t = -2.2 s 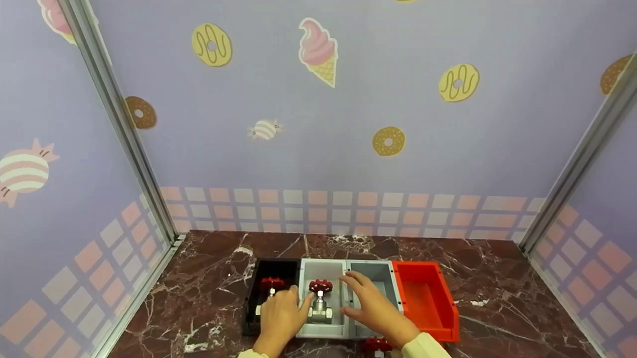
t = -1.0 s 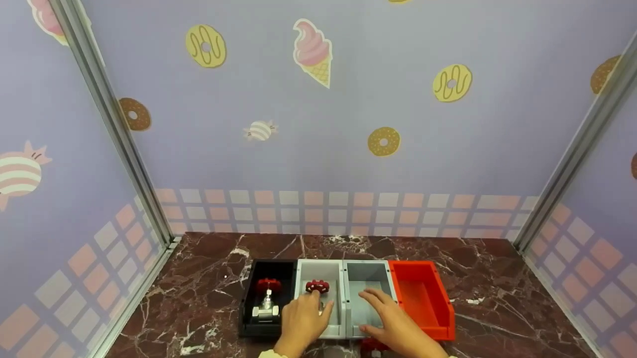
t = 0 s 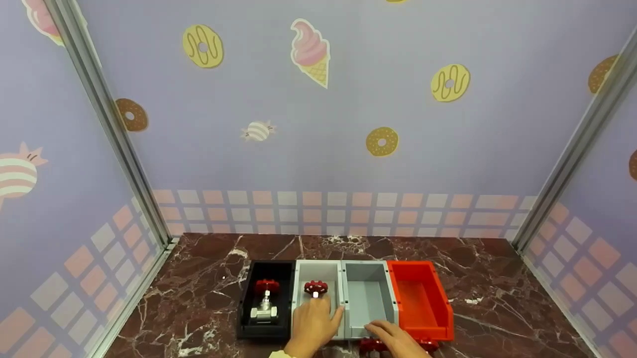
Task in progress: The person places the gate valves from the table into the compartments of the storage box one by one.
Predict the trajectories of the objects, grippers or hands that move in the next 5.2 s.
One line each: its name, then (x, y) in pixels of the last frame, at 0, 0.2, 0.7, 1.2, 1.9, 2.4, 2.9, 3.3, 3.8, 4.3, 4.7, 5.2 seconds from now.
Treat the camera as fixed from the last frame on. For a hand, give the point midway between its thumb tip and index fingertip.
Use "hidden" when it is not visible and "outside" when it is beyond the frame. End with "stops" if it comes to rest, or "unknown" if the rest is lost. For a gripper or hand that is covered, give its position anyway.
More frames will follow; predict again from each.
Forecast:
steel gate valve with red handwheel: (373, 351) (373, 351) (373, 351) (373, 351) (373, 351) (374, 349) (375, 348) (376, 351) (378, 350) (376, 341) (374, 337) (373, 332)
right hand: (363, 337) (364, 341) (363, 346) (361, 351) (358, 352) (360, 349) (366, 344) (365, 343) (369, 337) (365, 337) (366, 328) (363, 329)

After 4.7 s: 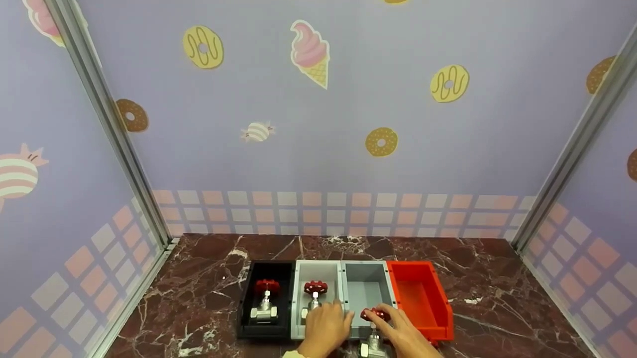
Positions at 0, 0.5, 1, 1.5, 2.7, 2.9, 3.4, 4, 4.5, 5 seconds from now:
steel gate valve with red handwheel: (374, 336) (373, 331) (371, 324) (371, 316) (370, 303) (369, 302) (368, 300) (365, 301) stops
right hand: (365, 328) (363, 329) (362, 322) (364, 312) (367, 299) (366, 296) (364, 294) (360, 296) stops

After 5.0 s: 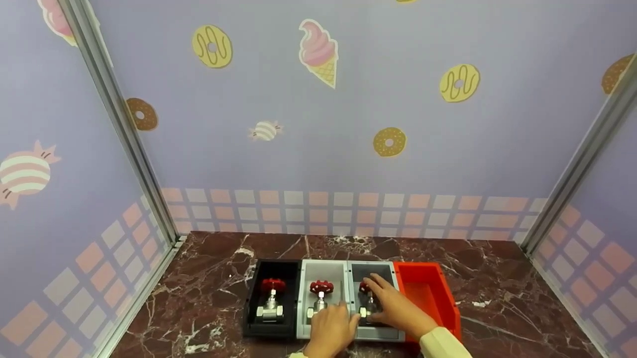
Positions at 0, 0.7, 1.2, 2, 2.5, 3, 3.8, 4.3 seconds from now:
left hand: (349, 310) (348, 310) (350, 314) (372, 313) (383, 314) (388, 316) (397, 312) (401, 313)
right hand: (362, 294) (366, 293) (376, 297) (400, 321) (419, 336) (422, 347) unknown

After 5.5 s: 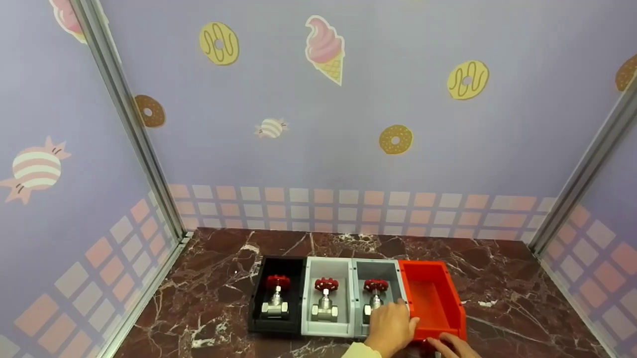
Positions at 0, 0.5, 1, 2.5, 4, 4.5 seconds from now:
steel gate valve with red handwheel: (438, 352) hidden hidden (435, 309) (426, 302) (425, 302)

